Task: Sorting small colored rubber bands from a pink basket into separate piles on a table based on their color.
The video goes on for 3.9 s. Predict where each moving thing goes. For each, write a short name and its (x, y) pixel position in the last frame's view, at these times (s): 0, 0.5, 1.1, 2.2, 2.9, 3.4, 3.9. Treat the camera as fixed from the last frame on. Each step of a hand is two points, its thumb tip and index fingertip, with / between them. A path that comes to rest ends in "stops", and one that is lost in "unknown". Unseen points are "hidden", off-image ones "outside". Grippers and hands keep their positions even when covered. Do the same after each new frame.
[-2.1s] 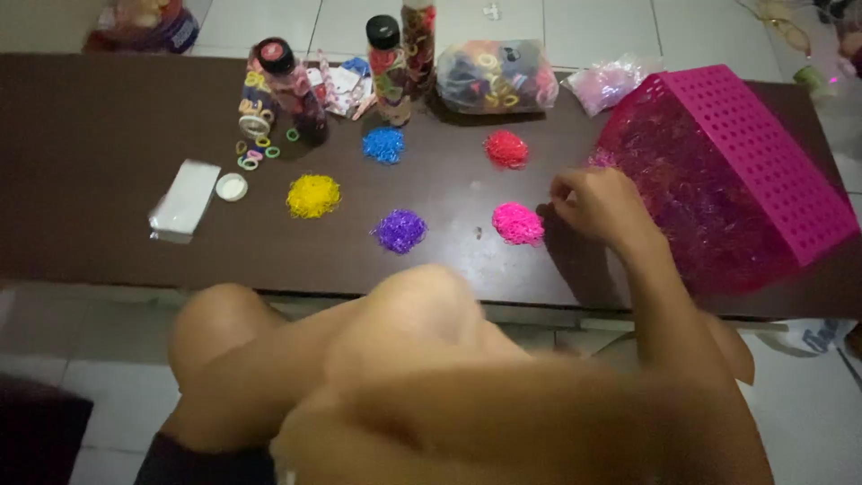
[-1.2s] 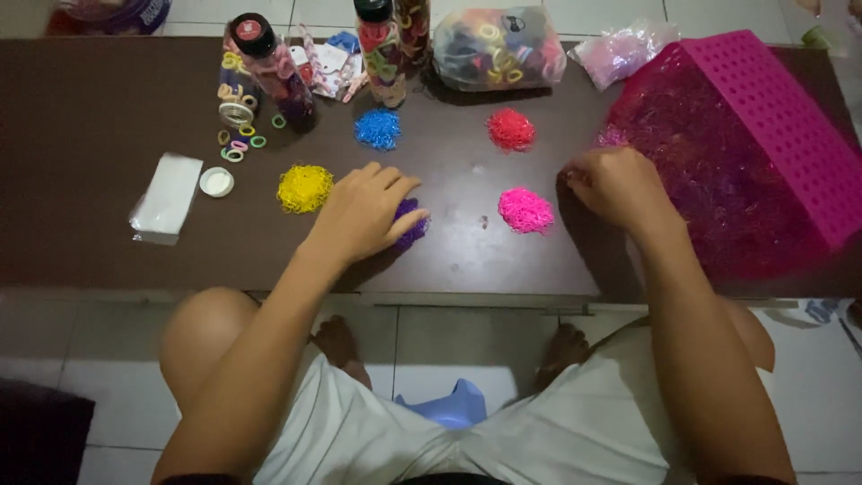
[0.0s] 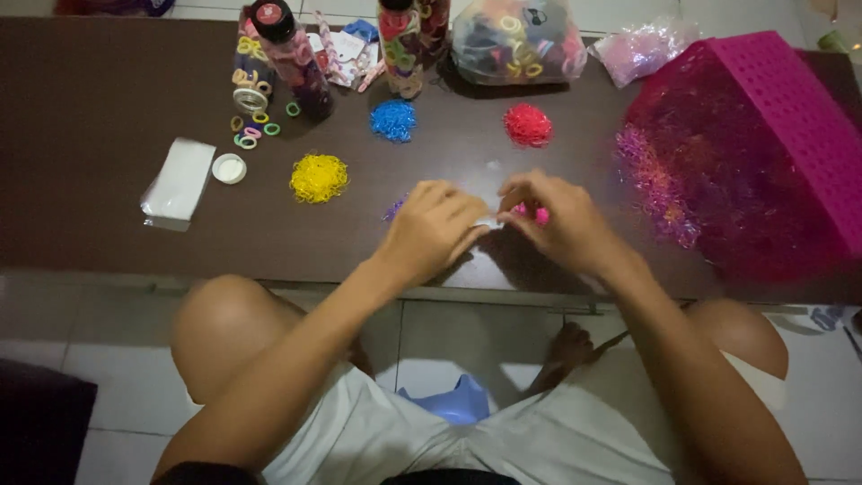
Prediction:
left hand: (491, 227)/(488, 213) (335, 157)/(320, 156) (351, 158)/(333, 140) (462, 232)/(450, 201) stops
right hand: (505, 220)/(503, 201) (586, 180)/(579, 158) (651, 171)/(631, 169) (687, 145)/(677, 133) (663, 179)/(662, 169) (655, 170)/(658, 165) (666, 169)/(655, 159)

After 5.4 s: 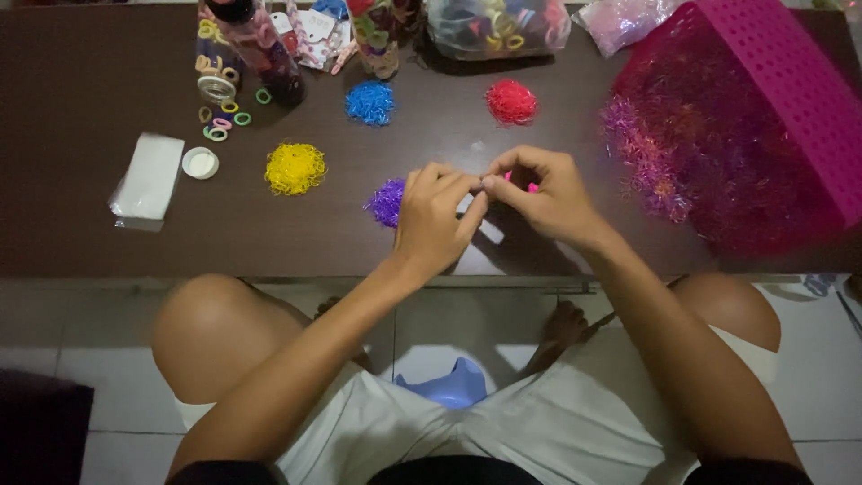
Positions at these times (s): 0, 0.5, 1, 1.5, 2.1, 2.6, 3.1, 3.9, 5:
small blue rubber band: (482, 182) (394, 112) hidden hidden hidden hidden hidden hidden hidden
left hand: (487, 196)/(483, 192) (396, 112)/(396, 103) (375, 101)/(368, 78) (437, 196)/(435, 171) (444, 224)/(438, 189) (422, 222)/(418, 171) (451, 217)/(434, 143) (450, 218)/(428, 140) (449, 217)/(426, 139)
right hand: (485, 181)/(487, 177) (616, 143)/(614, 136) (649, 126)/(647, 124) (575, 166)/(585, 160) (551, 105)/(547, 92) (619, 132)/(603, 114) (652, 139)/(637, 123) (611, 131)/(616, 130) (615, 127)/(623, 130)

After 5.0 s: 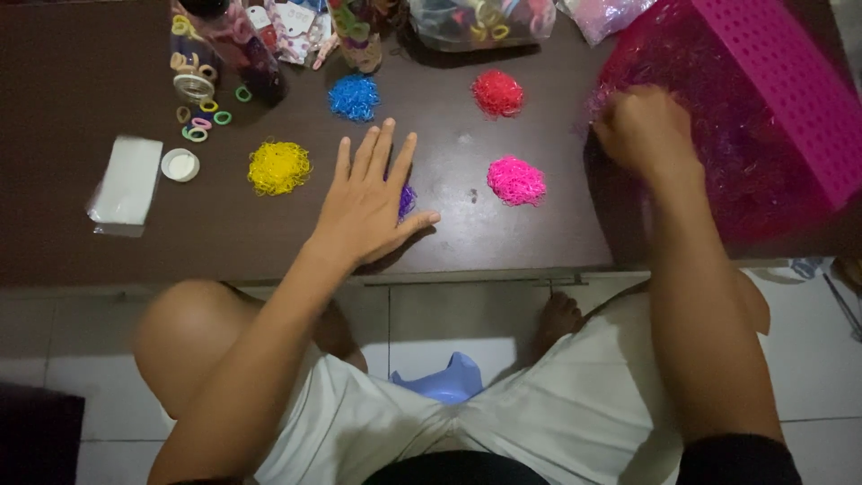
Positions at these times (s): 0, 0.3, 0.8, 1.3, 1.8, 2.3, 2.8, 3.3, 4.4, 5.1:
small pink rubber band: hidden hidden (532, 161) (521, 165) (472, 205) (481, 200) (521, 161) (526, 167) hidden hidden
left hand: (439, 215)/(414, 135) (439, 213)/(413, 134) (443, 211)/(414, 132) (447, 208)/(432, 136) (471, 209)/(466, 202) (493, 227)/(489, 219) (483, 280)/(491, 267) (519, 306)/(512, 301) (576, 331)/(575, 344) (579, 331)/(577, 346)
right hand: (604, 118)/(612, 121) (589, 127)/(596, 126) (533, 164)/(549, 160) (518, 169)/(531, 167) (475, 208)/(482, 209) (482, 203)/(479, 200) (526, 172)/(531, 164) (530, 172)/(537, 167) (466, 197)/(481, 147) (580, 107)/(571, 99)

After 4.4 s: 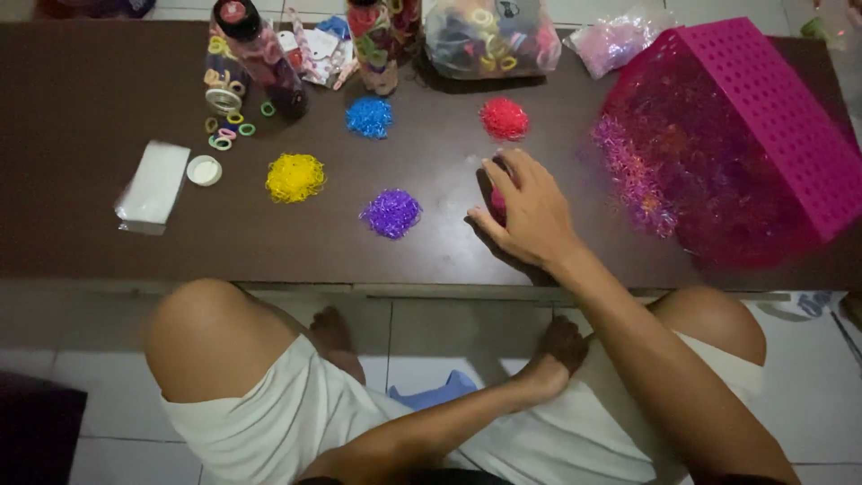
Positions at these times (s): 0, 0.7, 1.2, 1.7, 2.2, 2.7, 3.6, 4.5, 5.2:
small purple rubber band: hidden hidden hidden hidden (477, 201) (453, 202) hidden hidden hidden
small yellow rubber band: hidden hidden hidden hidden hidden hidden hidden (502, 191) (274, 145)
left hand: (575, 354)/(573, 366) (577, 352)/(574, 366) (607, 367)/(598, 367) (473, 268)/(479, 257) (469, 222)/(466, 192) (452, 200)/(454, 195) (406, 190)/(396, 184) (464, 221)/(462, 193) (268, 147)/(268, 144)
right hand: (469, 213)/(485, 166) (581, 134)/(572, 126) (583, 159)/(582, 144) (579, 153)/(591, 145) (477, 198)/(477, 188) (479, 207)/(478, 191) (599, 142)/(599, 133) (509, 190)/(506, 187) (493, 197)/(492, 191)

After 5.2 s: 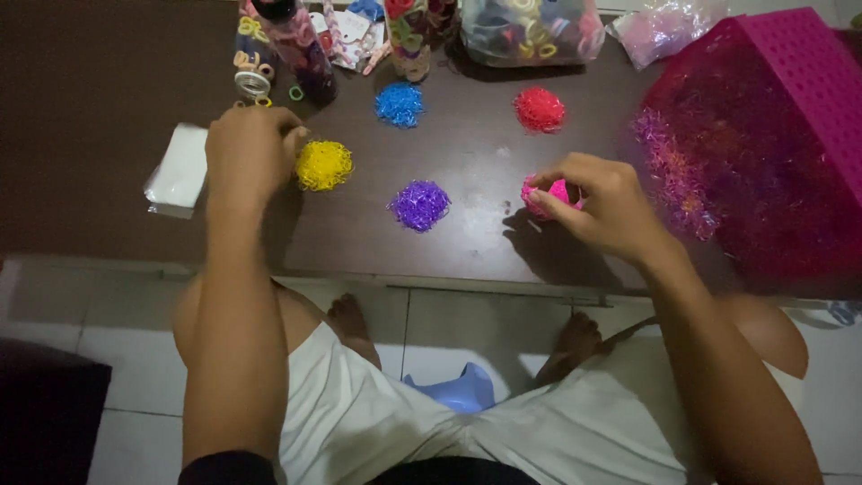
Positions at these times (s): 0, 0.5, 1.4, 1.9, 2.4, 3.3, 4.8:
left hand: (299, 133)/(298, 130) (335, 145)/(323, 123) (457, 209)/(444, 175) (457, 211)/(442, 179) (482, 206)/(482, 177) (488, 181)/(483, 185) (519, 256)/(507, 247)
right hand: (533, 193)/(532, 186) (591, 158)/(593, 155) (654, 151)/(662, 148) (666, 140)/(670, 145) (560, 156)/(558, 160) (528, 167)/(522, 176) (623, 153)/(637, 142)

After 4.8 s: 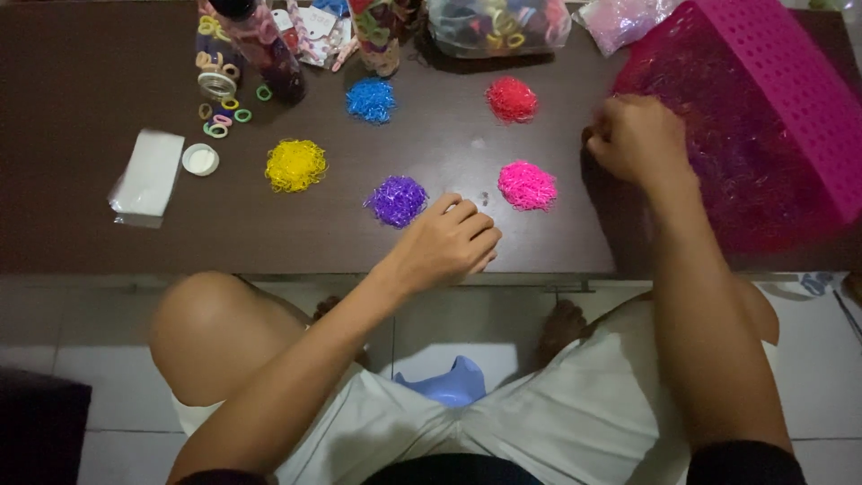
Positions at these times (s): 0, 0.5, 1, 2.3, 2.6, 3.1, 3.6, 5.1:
left hand: (499, 247)/(486, 238) (495, 251)/(493, 236) (497, 248)/(490, 237) (495, 247)/(494, 236) (495, 250)/(492, 237) (497, 242)/(487, 237) (569, 440)/(580, 256) (455, 358)/(445, 347)
right hand: (596, 140)/(608, 128) (644, 101)/(641, 95) (641, 122)/(635, 107) (538, 87)/(540, 93) (550, 93)/(552, 89) (572, 156)/(566, 154) (565, 154)/(567, 145) (649, 134)/(637, 126)

